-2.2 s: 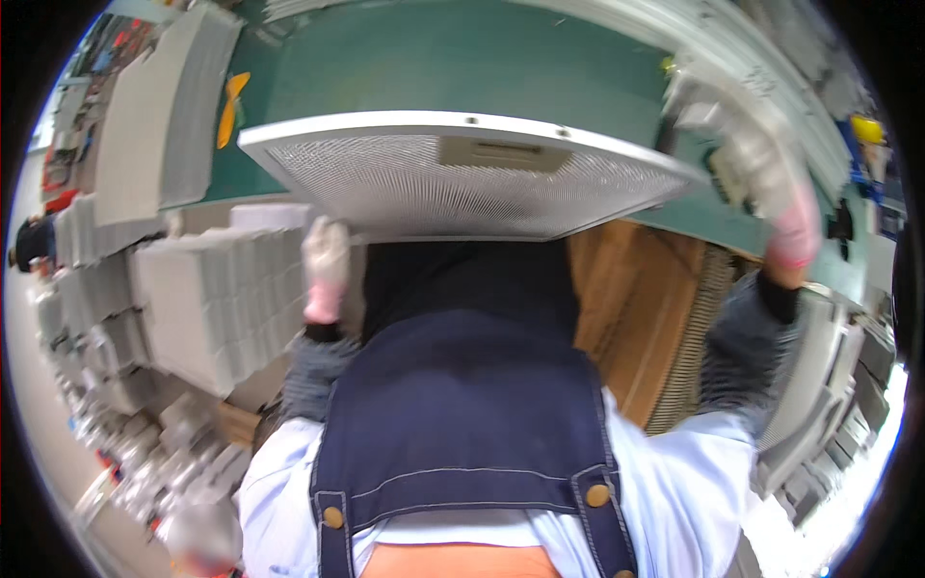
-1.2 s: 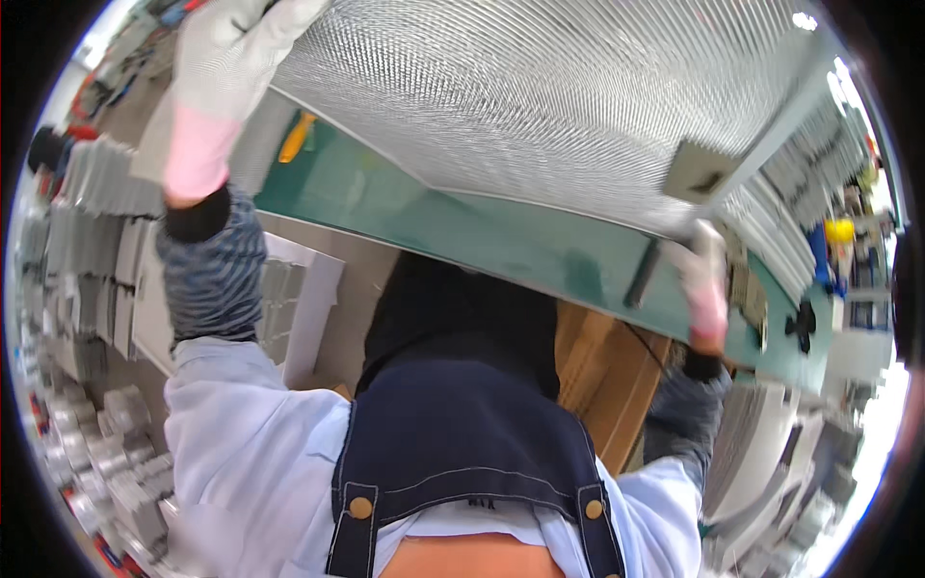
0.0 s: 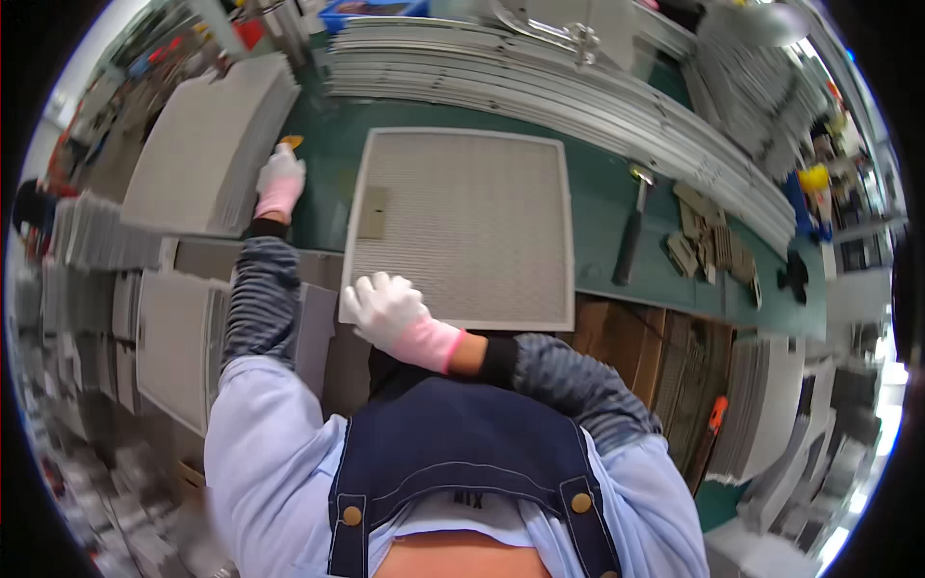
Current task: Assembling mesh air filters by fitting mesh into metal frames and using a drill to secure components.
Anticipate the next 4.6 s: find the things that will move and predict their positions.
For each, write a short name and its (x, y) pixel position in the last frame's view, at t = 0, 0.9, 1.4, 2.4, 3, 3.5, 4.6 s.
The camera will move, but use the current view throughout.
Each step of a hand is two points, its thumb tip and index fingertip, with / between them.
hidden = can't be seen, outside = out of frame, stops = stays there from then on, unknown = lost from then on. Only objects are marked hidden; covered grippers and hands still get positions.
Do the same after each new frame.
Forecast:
framed metal mesh filter: (462, 228) (454, 230) (451, 230) (463, 237) (454, 235) (429, 271) (584, 114)
small green screwdriver: hidden hidden hidden hidden hidden (466, 174) (304, 171)
left hand: (300, 158)/(288, 148) (532, 172)/(537, 157) (544, 194)/(545, 176) (527, 156)/(537, 150) (533, 160)/(542, 151) (450, 189)/(460, 168) (454, 126)/(456, 107)
right hand: (368, 316)/(361, 293) (552, 168)/(556, 168) (554, 165)/(557, 163) (552, 168)/(563, 160) (551, 170)/(560, 164) (520, 282)/(512, 237) (682, 227)/(677, 230)

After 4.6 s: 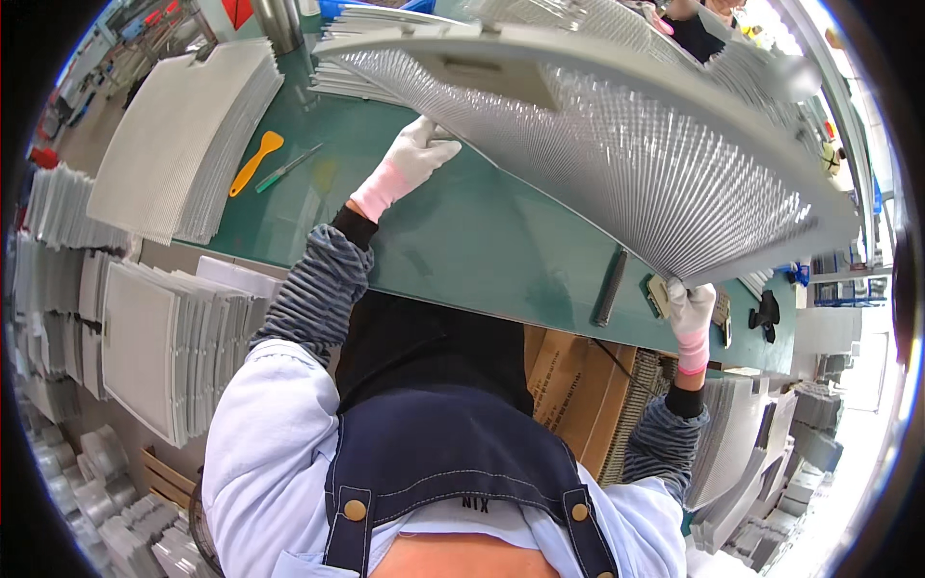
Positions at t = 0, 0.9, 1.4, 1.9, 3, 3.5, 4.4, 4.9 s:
framed metal mesh filter: (593, 152) (432, 265) (430, 280) (447, 260) (365, 101) (150, 336) (126, 342) (126, 342)
black-handled mallet: (611, 282) (615, 226) (460, 167) (580, 210) (609, 228) stops
notched mesh sheet: hidden hidden hidden hidden hidden (164, 143) (164, 143) (171, 125)
notched mesh sheet: hidden hidden hidden hidden hidden hidden (585, 23) (601, 40)
left hand: (450, 142)/(454, 120) (346, 158)/(358, 134) (369, 159)/(382, 129) (380, 157)/(388, 149) (189, 249)/(191, 238) (150, 421)/(149, 423) (241, 56)/(229, 50) (255, 77)/(234, 51)
right hand: (672, 284)/(664, 281) (610, 217)/(610, 207) (419, 164)/(415, 155) (579, 227)/(570, 193) (592, 250)/(580, 236) (587, 238)/(579, 230) (644, 106)/(643, 98) (609, 40)/(609, 24)

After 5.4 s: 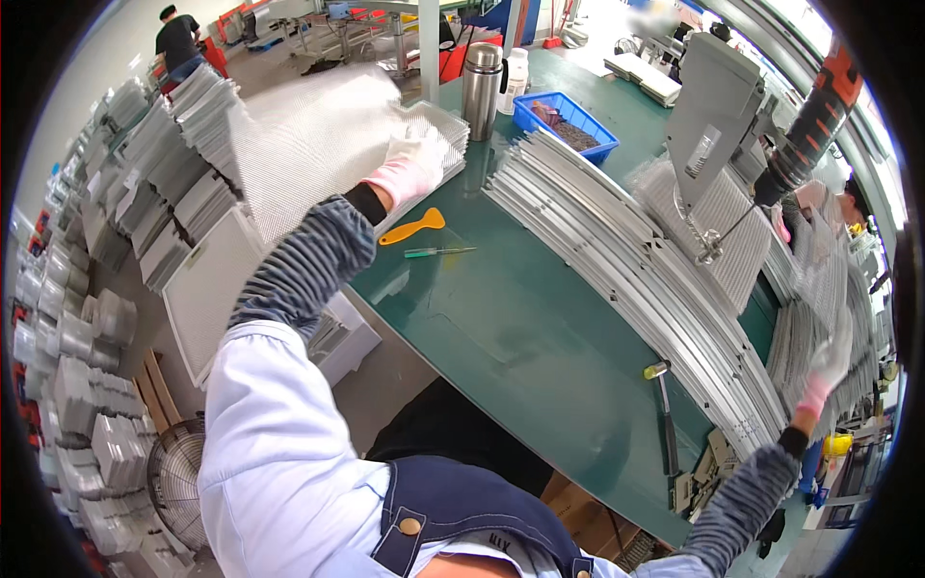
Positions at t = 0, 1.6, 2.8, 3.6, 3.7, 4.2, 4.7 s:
notched mesh sheet: (318, 144) (520, 380) (538, 393) (520, 371) (520, 371) (524, 382) (522, 374)
notched mesh sheet: (817, 296) (752, 497) hidden hidden hidden hidden hidden
left hand: (436, 165)/(437, 141) (505, 247)/(516, 241) (516, 258)/(530, 252) (511, 241)/(521, 233) stops
right hand: (835, 340)/(845, 303) (764, 563)/(789, 541) (595, 421)/(604, 399) outside outside outside outside

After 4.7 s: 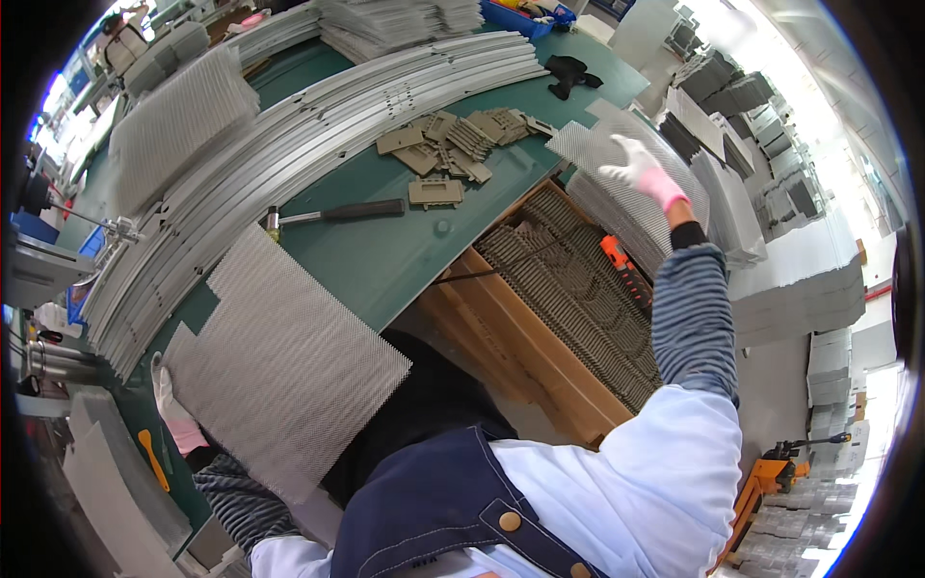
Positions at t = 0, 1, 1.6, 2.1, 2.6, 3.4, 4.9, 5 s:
notched mesh sheet: (286, 361) (293, 363) (283, 378) (283, 374) (231, 375) (315, 432) (303, 413) (302, 409)
notched mesh sheet: (636, 166) (575, 47) hidden hidden hidden hidden hidden hidden
left hand: (160, 367)/(160, 349) (162, 367)/(165, 349) (157, 364)/(177, 342) (177, 361)/(175, 343) (123, 399)/(120, 383) (184, 426)/(174, 406) (193, 401)/(182, 383) (194, 403)/(183, 386)
right hand: (609, 164)/(617, 132) (803, 86)/(807, 57) (309, 258)/(299, 252) (315, 270)/(308, 261) (316, 336)/(304, 318) (604, 53)/(638, 40) unknown

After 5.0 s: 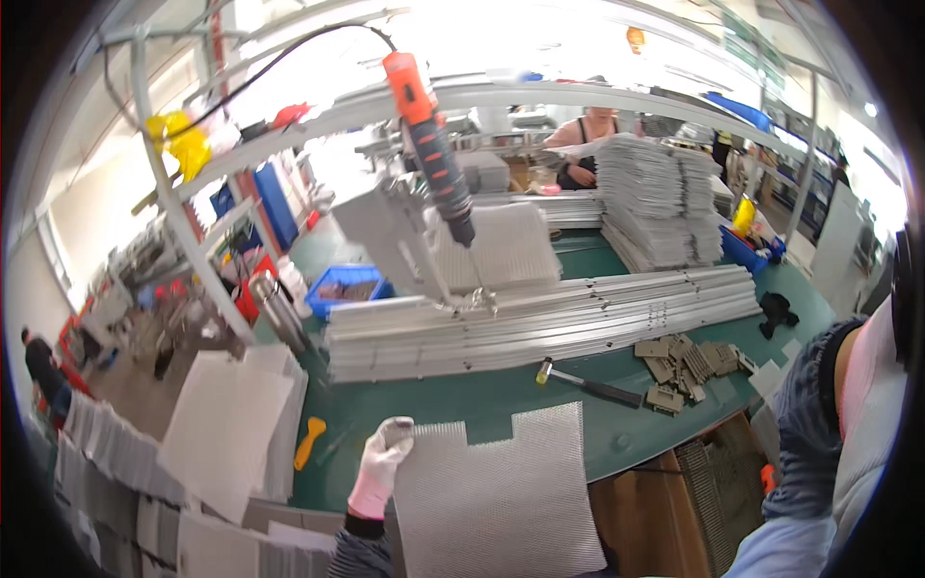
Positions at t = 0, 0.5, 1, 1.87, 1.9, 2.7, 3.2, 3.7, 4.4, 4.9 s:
olive plastic latch: hidden hidden hidden (647, 342) (657, 339) (485, 409) (477, 432) (479, 429) (476, 440) (474, 437)
left hand: (411, 439)/(411, 424) (398, 439)/(397, 423) (396, 441)/(394, 423) (482, 451)/(480, 447) (482, 451)/(480, 445) (494, 464)/(507, 429) (491, 468)/(504, 444) (463, 453)/(462, 448) (453, 444)/(460, 435) (457, 472)/(450, 430)

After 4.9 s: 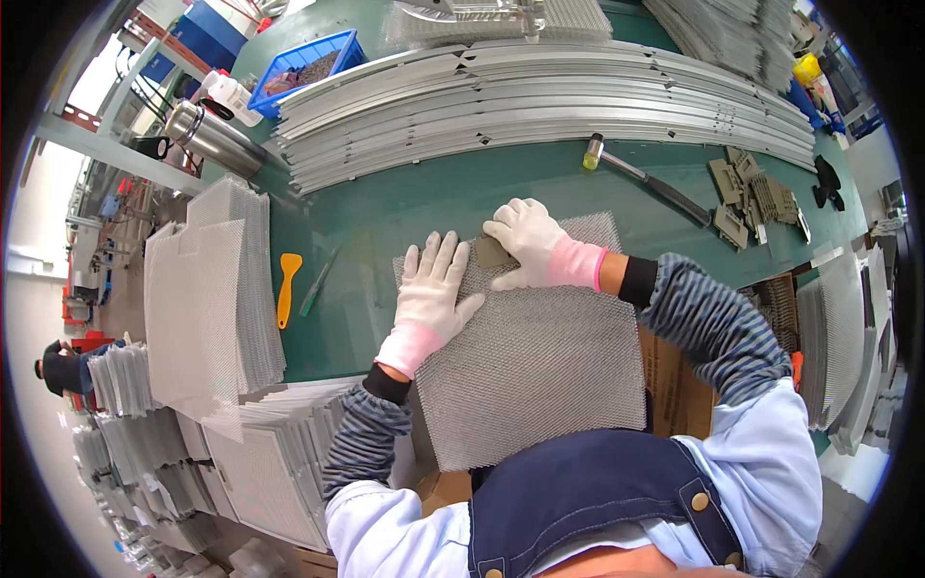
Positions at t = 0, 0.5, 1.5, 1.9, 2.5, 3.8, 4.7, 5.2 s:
notched mesh sheet: (528, 347) (533, 352) (527, 341) (527, 345) (537, 368) (492, 452) (574, 438) (586, 434)
olive plastic latch: (499, 253) (526, 263) (492, 268) (519, 260) (546, 280) (542, 412) (584, 440) (588, 446)
long aluminium frame strip: hidden hidden (607, 133) (560, 114) (562, 83) (389, 352) (558, 363) (581, 360)
left hand: (477, 297)/(463, 241) (407, 270)/(407, 253) (365, 293)/(379, 289) (392, 282)/(399, 269) (403, 305)/(398, 269) (399, 376)/(392, 338) (298, 425)/(299, 395) (289, 421)/(288, 391)
right hand: (498, 283)/(489, 224) (519, 250)/(499, 235) (675, 138)/(669, 130) (701, 117)/(696, 111) (799, 135)/(801, 118) (451, 374)/(444, 329) (705, 352)/(696, 332) (736, 381)/(722, 338)

